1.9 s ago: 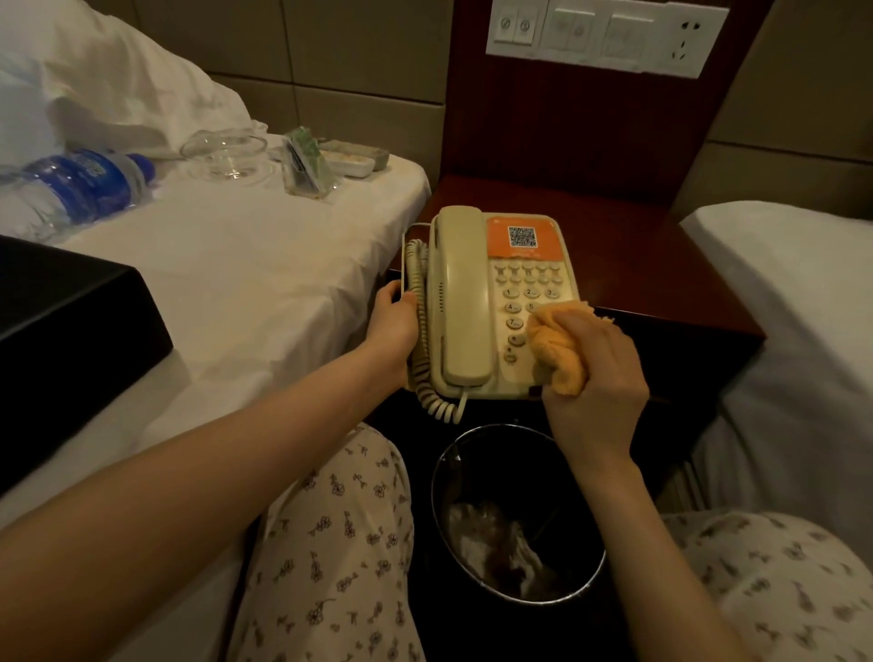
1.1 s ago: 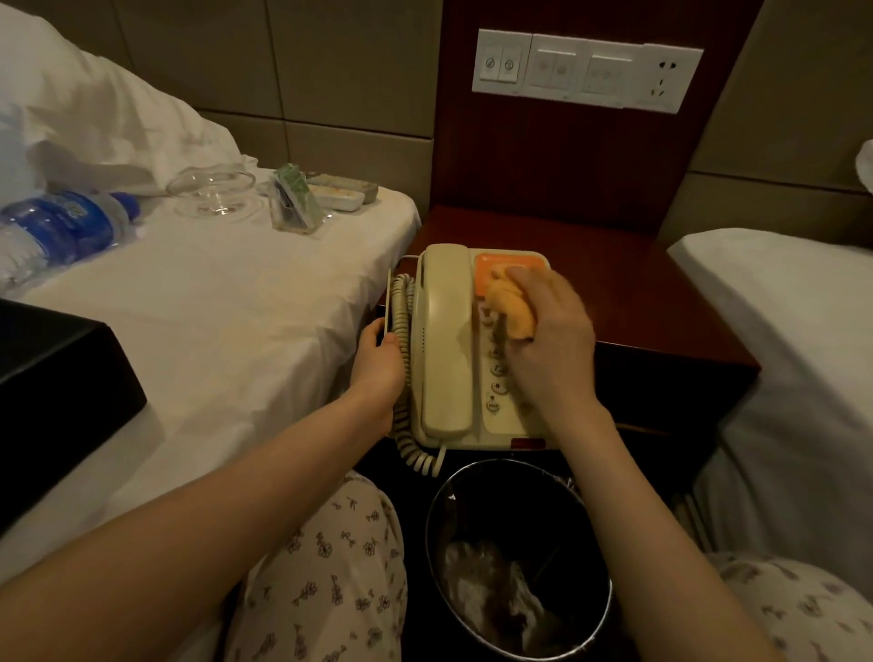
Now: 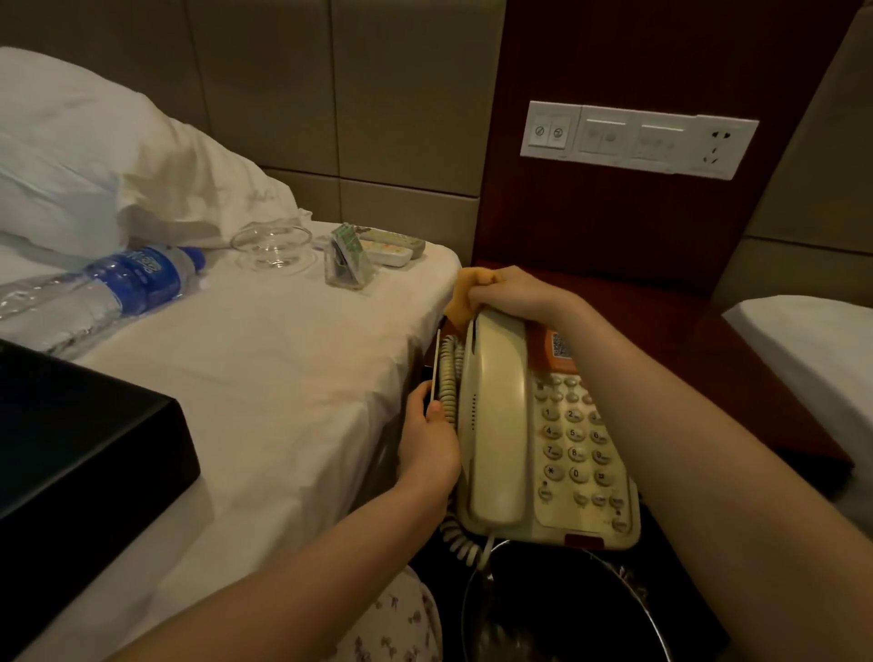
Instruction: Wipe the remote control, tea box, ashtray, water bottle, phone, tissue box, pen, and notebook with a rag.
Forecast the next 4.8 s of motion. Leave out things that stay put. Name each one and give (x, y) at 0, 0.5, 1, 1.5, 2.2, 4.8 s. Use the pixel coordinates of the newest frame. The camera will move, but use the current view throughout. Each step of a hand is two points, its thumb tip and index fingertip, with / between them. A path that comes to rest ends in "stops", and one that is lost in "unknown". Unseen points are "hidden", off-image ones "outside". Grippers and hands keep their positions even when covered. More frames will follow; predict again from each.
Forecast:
beige corded telephone: (540, 426) (551, 420) (558, 419) (561, 421) (568, 453) (539, 392)
orange rag: (471, 292) (596, 290) (637, 372) (687, 486) (537, 526) hidden
left hand: (426, 394)/(426, 374) (424, 389)/(423, 368) (432, 377)/(449, 393) (427, 366)/(441, 387) (435, 369)/(441, 391) (430, 365)/(436, 385)
right hand: (461, 299)/(468, 307) (597, 286)/(590, 281) (615, 380)/(614, 375) (658, 477)/(659, 451) (541, 468)/(511, 428) (540, 362)/(535, 368)

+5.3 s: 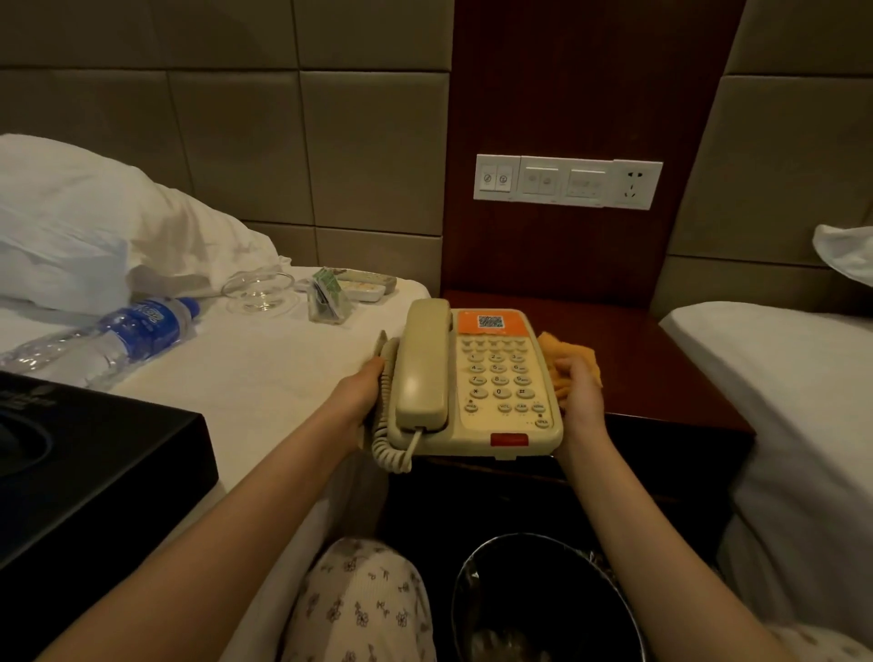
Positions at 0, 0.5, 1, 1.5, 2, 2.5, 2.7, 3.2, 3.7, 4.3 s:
beige corded telephone: (472, 379) (420, 340) (400, 328) (358, 310) (255, 349) (242, 365) stops
orange rag: (569, 366) (535, 366) (505, 372) (462, 342) (356, 370) (338, 352) (301, 324) (89, 363) (112, 341) (473, 308)
black tissue box: (82, 485) (82, 485) (82, 485) (82, 485) (82, 485) (82, 485) (82, 485) outside outside (411, 385)
left hand: (381, 354)/(398, 375) (334, 336)/(357, 350) (308, 303)/(334, 322) (289, 243)/(295, 292) (200, 259)/(180, 299) (178, 273)/(154, 309) (180, 279)/(153, 307) outside/(0, 470) (36, 463)/(39, 447) (426, 387)/(403, 376)
right hand: (553, 363)/(549, 364) (494, 350)/(502, 349) (474, 349)/(463, 354) (420, 325)/(412, 323) (310, 354)/(317, 355) (319, 341)/(330, 330) (281, 316)/(289, 295) (9, 423)/(102, 371) (32, 399)/(127, 332) (430, 341)/(468, 297)

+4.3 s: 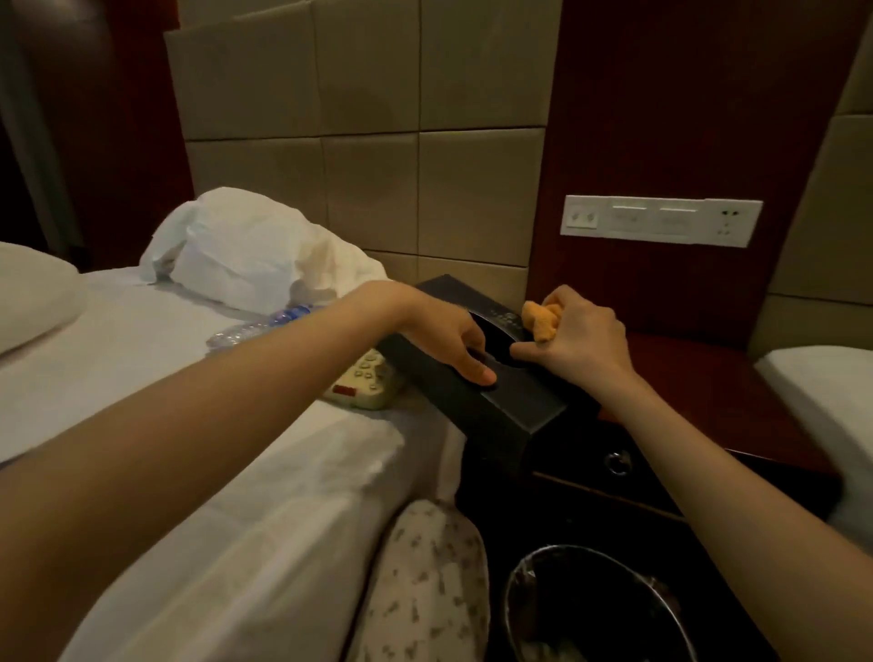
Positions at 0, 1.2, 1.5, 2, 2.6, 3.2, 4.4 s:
orange rag: (540, 321) (625, 354) (618, 332) (575, 352) (607, 334) (650, 379) (567, 360)
black tissue box: (484, 366) (596, 400) (597, 396) (597, 396) (595, 392) (594, 386) (594, 380)
left hand: (496, 376)/(480, 370) (562, 444)/(596, 397) (580, 462)/(621, 386) (592, 457)/(626, 382) (594, 457)/(623, 382) (586, 451)/(557, 332) (583, 411)/(522, 338)
right hand: (503, 344)/(537, 313) (622, 364)/(611, 335) (611, 341)/(609, 318) (567, 362)/(552, 355) (598, 338)/(594, 331) (641, 388)/(629, 371) (564, 368)/(549, 355)

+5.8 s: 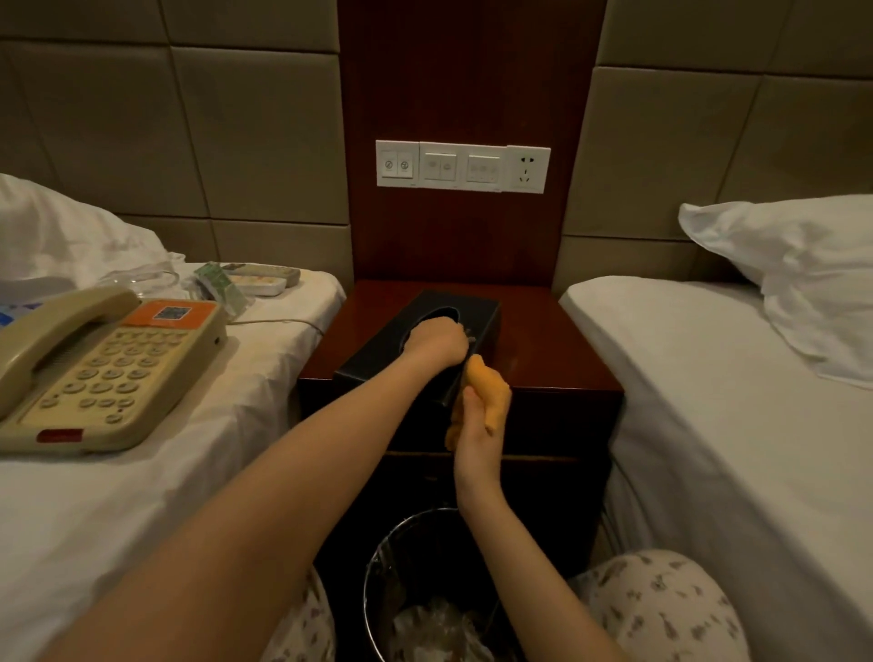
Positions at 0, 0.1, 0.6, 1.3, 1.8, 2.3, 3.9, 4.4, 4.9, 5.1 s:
orange rag: (486, 393) (493, 377) (556, 330) (469, 333) (396, 321) (438, 329) hidden hidden hidden (410, 427)
black tissue box: (420, 348) (426, 352) (420, 338) (428, 425) (439, 455) (448, 490) (458, 385) (475, 359) (436, 341) (428, 336)
left hand: (451, 329)/(448, 352) (453, 334)/(451, 349) (442, 343)/(420, 370) (447, 457)/(426, 449) (432, 482)/(425, 465) (406, 500)/(396, 484) (422, 362)/(388, 389) (449, 342)/(413, 377) (419, 324)/(392, 367) (413, 308)/(385, 351)
right hand: (469, 383)/(480, 360) (476, 366)/(487, 349) (550, 313)/(536, 314) (448, 332)/(431, 344) (390, 338)/(395, 340) (420, 343)/(419, 335) unknown

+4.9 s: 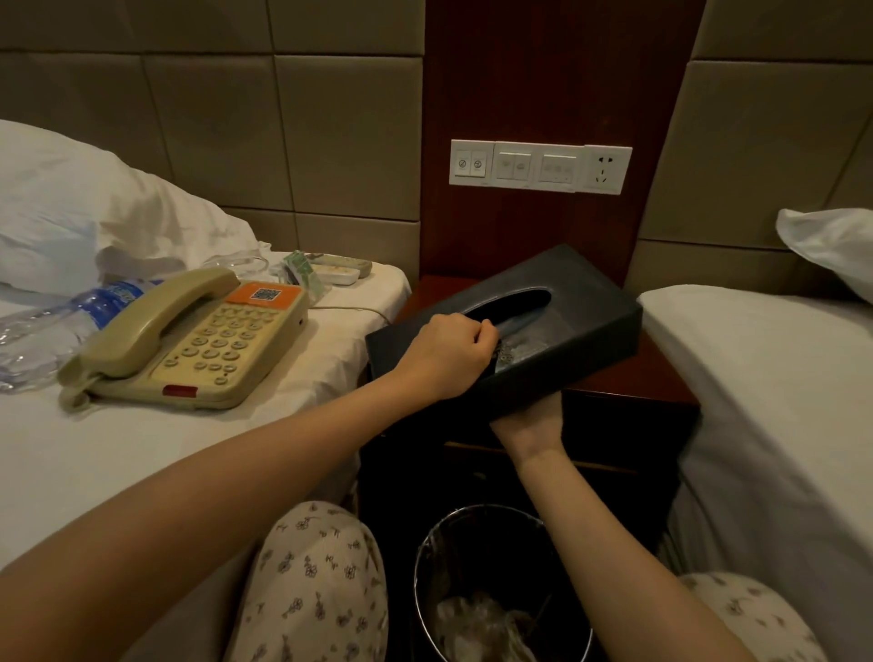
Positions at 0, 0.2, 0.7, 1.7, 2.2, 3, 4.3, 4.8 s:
orange rag: hidden (473, 418) (592, 344) (407, 359) (206, 431) (189, 377) (374, 422) (520, 449)
black tissue box: (507, 336) (499, 331) (458, 344) (227, 326) (25, 408) (179, 434) stops
black pen: hidden hidden hidden outside outside outside (359, 375) (511, 418)
left hand: (491, 319)/(464, 357) (485, 302)/(458, 342) (449, 317)/(410, 344) (212, 282)/(160, 321) outside outside (371, 332)/(366, 336) (486, 422)/(475, 429)
right hand: (524, 354)/(511, 350) (492, 369)/(460, 360) (597, 317)/(563, 319) (355, 309)/(356, 326) (132, 380)/(148, 413) (124, 368)/(144, 340) (364, 374)/(327, 385) (500, 440)/(493, 435)

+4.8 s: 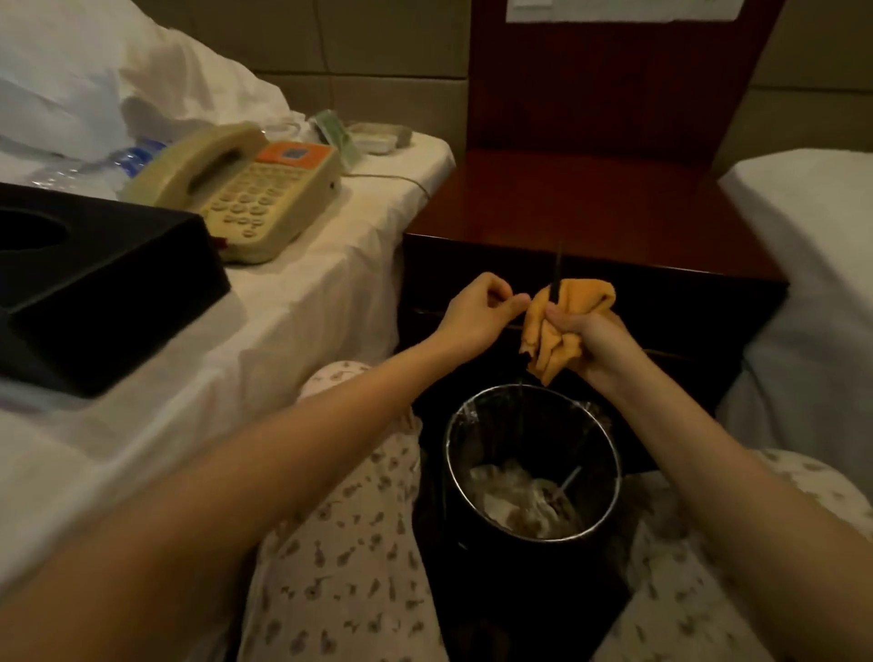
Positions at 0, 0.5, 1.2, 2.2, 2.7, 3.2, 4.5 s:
orange rag: (562, 322) (574, 339) (545, 329) (576, 320) (563, 324) (570, 366) (338, 213)
black pen: (555, 289) (553, 307) hidden (561, 387) (522, 324) (513, 313) (173, 108)
left hand: (527, 291)/(514, 298) (550, 319)/(556, 325) (540, 355)/(548, 356) (566, 356)/(568, 365) (537, 330)/(533, 324) (521, 311)/(512, 307) (175, 105)/(197, 95)
right hand: (541, 312)/(534, 307) (561, 320)/(564, 313) (542, 340)/(527, 313) (558, 322)/(572, 301) (553, 337)/(553, 341) (567, 357)/(560, 353) (323, 200)/(315, 178)

